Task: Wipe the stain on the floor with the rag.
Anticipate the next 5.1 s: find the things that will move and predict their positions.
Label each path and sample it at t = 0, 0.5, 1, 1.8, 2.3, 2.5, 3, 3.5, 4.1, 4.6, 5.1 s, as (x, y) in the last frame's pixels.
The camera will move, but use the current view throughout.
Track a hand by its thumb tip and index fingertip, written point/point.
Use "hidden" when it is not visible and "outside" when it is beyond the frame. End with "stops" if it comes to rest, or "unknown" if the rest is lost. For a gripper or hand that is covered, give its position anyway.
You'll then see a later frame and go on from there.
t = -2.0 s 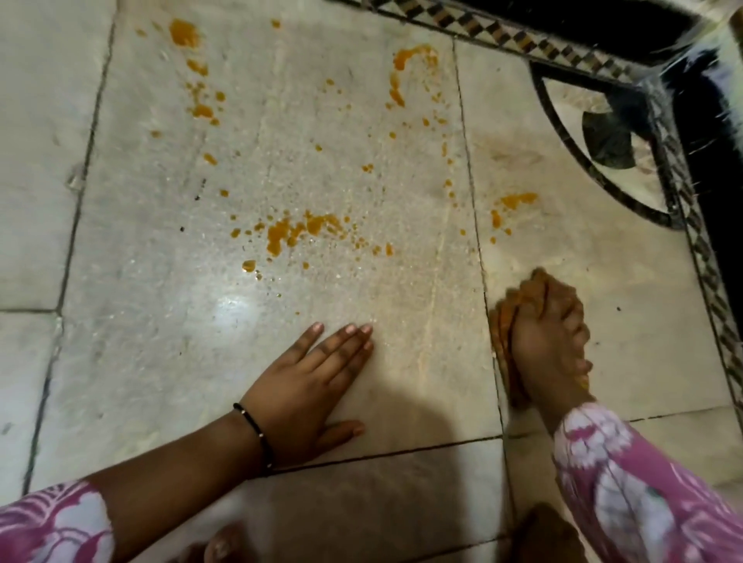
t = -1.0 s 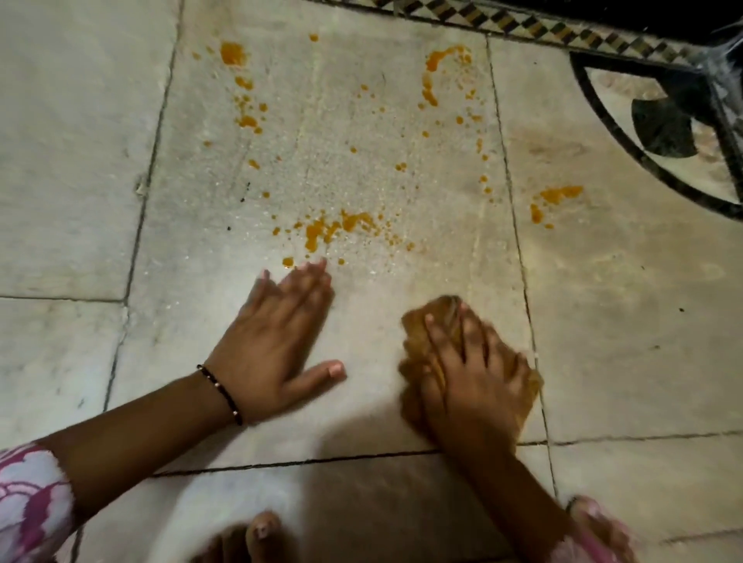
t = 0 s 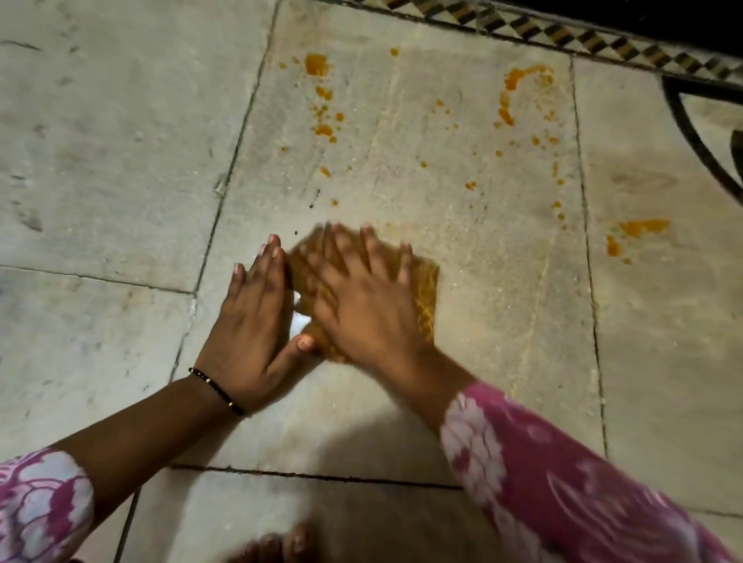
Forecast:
mustard-brown patterned rag: (366, 293) (510, 357) (512, 269) (467, 261) (382, 296) (491, 306) (356, 296) (478, 273) (540, 293) (468, 336) (378, 239)
left hand: (319, 324)/(285, 253) (323, 326)/(296, 256) (322, 334)/(315, 277) (287, 359)/(244, 295) (287, 358)/(248, 295) (287, 358)/(250, 296) (198, 344)/(167, 278) (238, 338)/(209, 268) (318, 295)/(295, 226) (318, 296)/(295, 225) (315, 282)/(260, 211)
right hand: (312, 294)/(307, 245) (460, 344)/(476, 295) (471, 262)/(473, 219) (419, 255)/(425, 215) (333, 294)/(331, 248) (448, 295)/(454, 255) (299, 299)/(297, 254) (433, 261)/(436, 225) (498, 262)/(524, 228) (421, 332)/(418, 292) (336, 245)/(322, 205)

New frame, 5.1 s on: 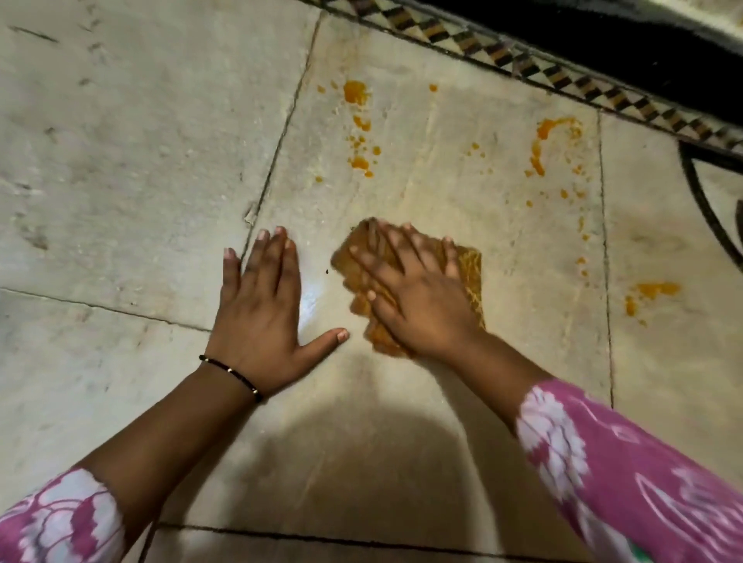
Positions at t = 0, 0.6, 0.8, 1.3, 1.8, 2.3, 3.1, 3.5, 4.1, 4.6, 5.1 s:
mustard-brown patterned rag: (412, 287) (404, 296) (522, 304) (543, 337) (546, 330) (669, 266) (656, 349) (735, 339) outside (725, 340) (654, 272)
left hand: (346, 329)/(291, 246) (345, 322)/(290, 252) (347, 323)/(296, 251) (397, 315)/(391, 251) (543, 293)/(481, 253) (569, 378)/(532, 304) (568, 377)/(527, 307) (575, 375)/(530, 305) (596, 380)/(564, 297) (592, 354)/(551, 279) (587, 354)/(553, 280)
right hand: (368, 290)/(356, 244) (362, 314)/(332, 266) (499, 325)/(454, 295) (543, 395)/(491, 368) (524, 389)/(489, 344) (621, 267)/(611, 224) (613, 376)/(598, 325) (686, 330)/(680, 289) outside/(738, 322) (684, 338)/(674, 296) (616, 269)/(619, 225)

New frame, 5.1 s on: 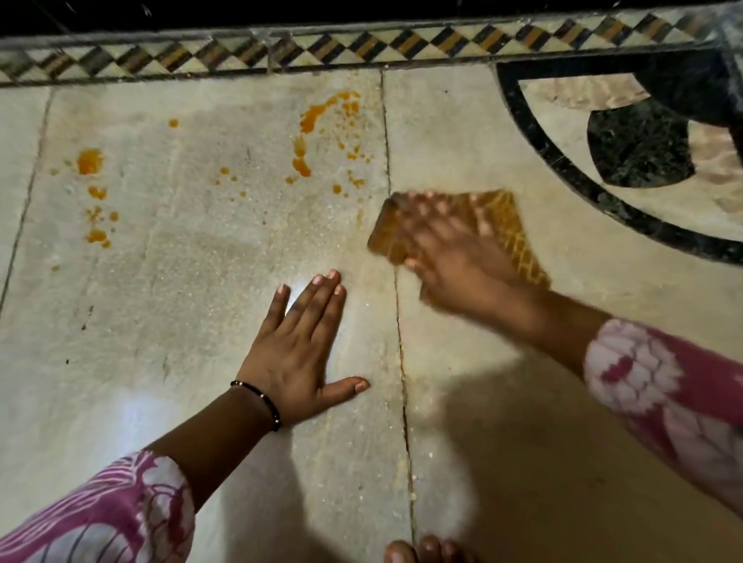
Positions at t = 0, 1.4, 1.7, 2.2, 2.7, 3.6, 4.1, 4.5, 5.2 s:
mustard-brown patterned rag: (459, 246) (501, 279) (509, 280) (529, 300) (493, 362) (428, 187) (432, 202) (415, 234) (492, 249)
left hand: (368, 373)/(339, 291) (369, 372)/(339, 290) (369, 373)/(339, 290) (370, 374)/(340, 290) (370, 373)/(338, 290) (368, 361)/(306, 273) stops
right hand: (412, 256)/(406, 203) (533, 250)/(536, 191) (516, 226)/(531, 213) (555, 346)/(557, 363) (442, 428)/(424, 351) (383, 221)/(378, 157) (380, 221)/(385, 155) (395, 277)/(363, 221) (448, 267)/(452, 192)

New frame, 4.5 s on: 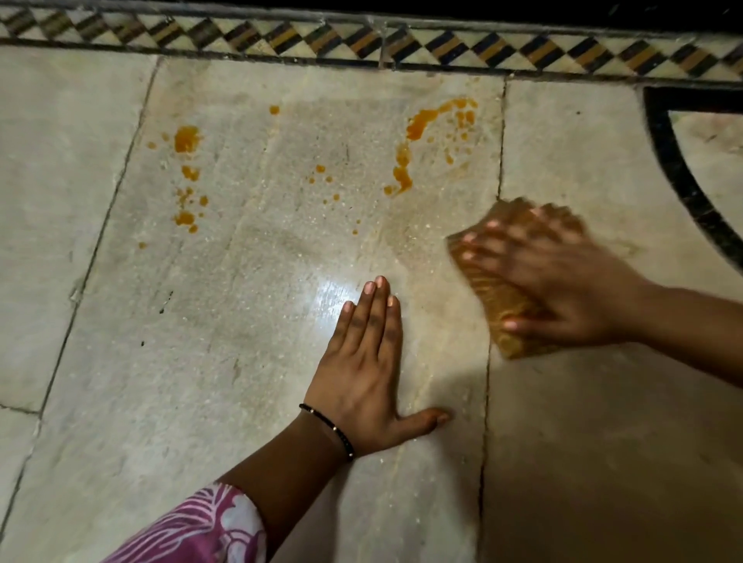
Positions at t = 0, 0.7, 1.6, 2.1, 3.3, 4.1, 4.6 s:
mustard-brown patterned rag: (528, 276) (625, 315) (510, 216) (487, 243) (363, 289) (411, 357) (372, 333)
left hand: (449, 403)/(390, 295) (448, 403)/(391, 296) (449, 407)/(394, 299) (359, 387)/(362, 269) (303, 322)/(291, 235) stops
right hand: (496, 320)/(465, 249) (569, 326)/(578, 235) (447, 239)/(461, 159) (431, 264)/(431, 184) (315, 302)/(316, 238) (368, 357)/(386, 292) (334, 341)/(332, 281)

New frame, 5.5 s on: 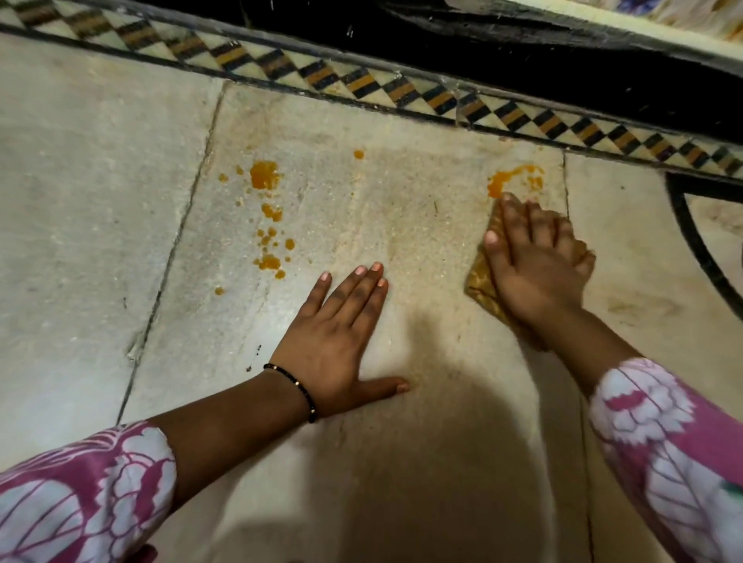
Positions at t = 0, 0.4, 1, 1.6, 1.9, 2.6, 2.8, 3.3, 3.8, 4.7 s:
mustard-brown patterned rag: (525, 273) (556, 373) (560, 390) (546, 414) (494, 299) (516, 290) (547, 351) (543, 173) (526, 166) (514, 258)
left hand: (411, 379)/(380, 278) (410, 378)/(380, 279) (411, 378)/(381, 279) (408, 379)/(379, 281) (410, 382)/(380, 281) (427, 361)/(411, 268) (448, 337)/(436, 254) (448, 335)/(436, 251) stops
right hand: (489, 233)/(510, 194) (512, 366)/(540, 304) (523, 371)/(522, 317) (508, 394)/(499, 348) (443, 286)/(467, 230) (477, 279)/(489, 229) (520, 344)/(517, 291) (507, 151)/(514, 122) (491, 138)/(502, 112) (482, 257)/(483, 208)

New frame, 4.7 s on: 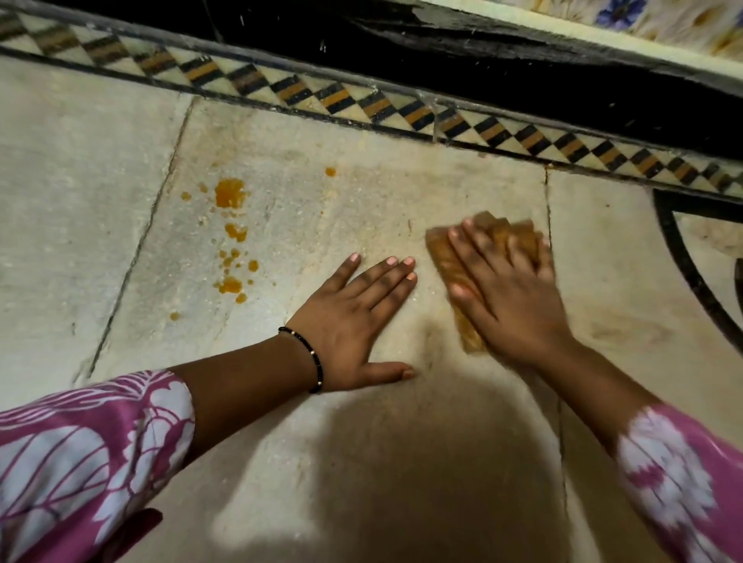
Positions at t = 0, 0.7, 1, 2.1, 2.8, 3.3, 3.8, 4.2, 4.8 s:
mustard-brown patterned rag: (490, 282) (542, 381) (565, 287) (560, 408) (555, 304) (542, 343) (503, 396) (273, 372) (308, 254)
left hand: (419, 363)/(412, 269) (417, 365)/(412, 271) (417, 366)/(413, 269) (420, 364)/(412, 275) (419, 365)/(413, 273) (419, 359)/(364, 241) (346, 369)/(298, 258) (218, 396)/(143, 310) (223, 395)/(147, 315)
right hand: (455, 281)/(459, 228) (498, 373)/(510, 313) (516, 259)/(549, 224) (521, 389)/(538, 328) (527, 266)/(540, 234) (514, 322)/(510, 276) (461, 387)/(459, 332) (210, 383)/(187, 340) (258, 248)/(247, 204)

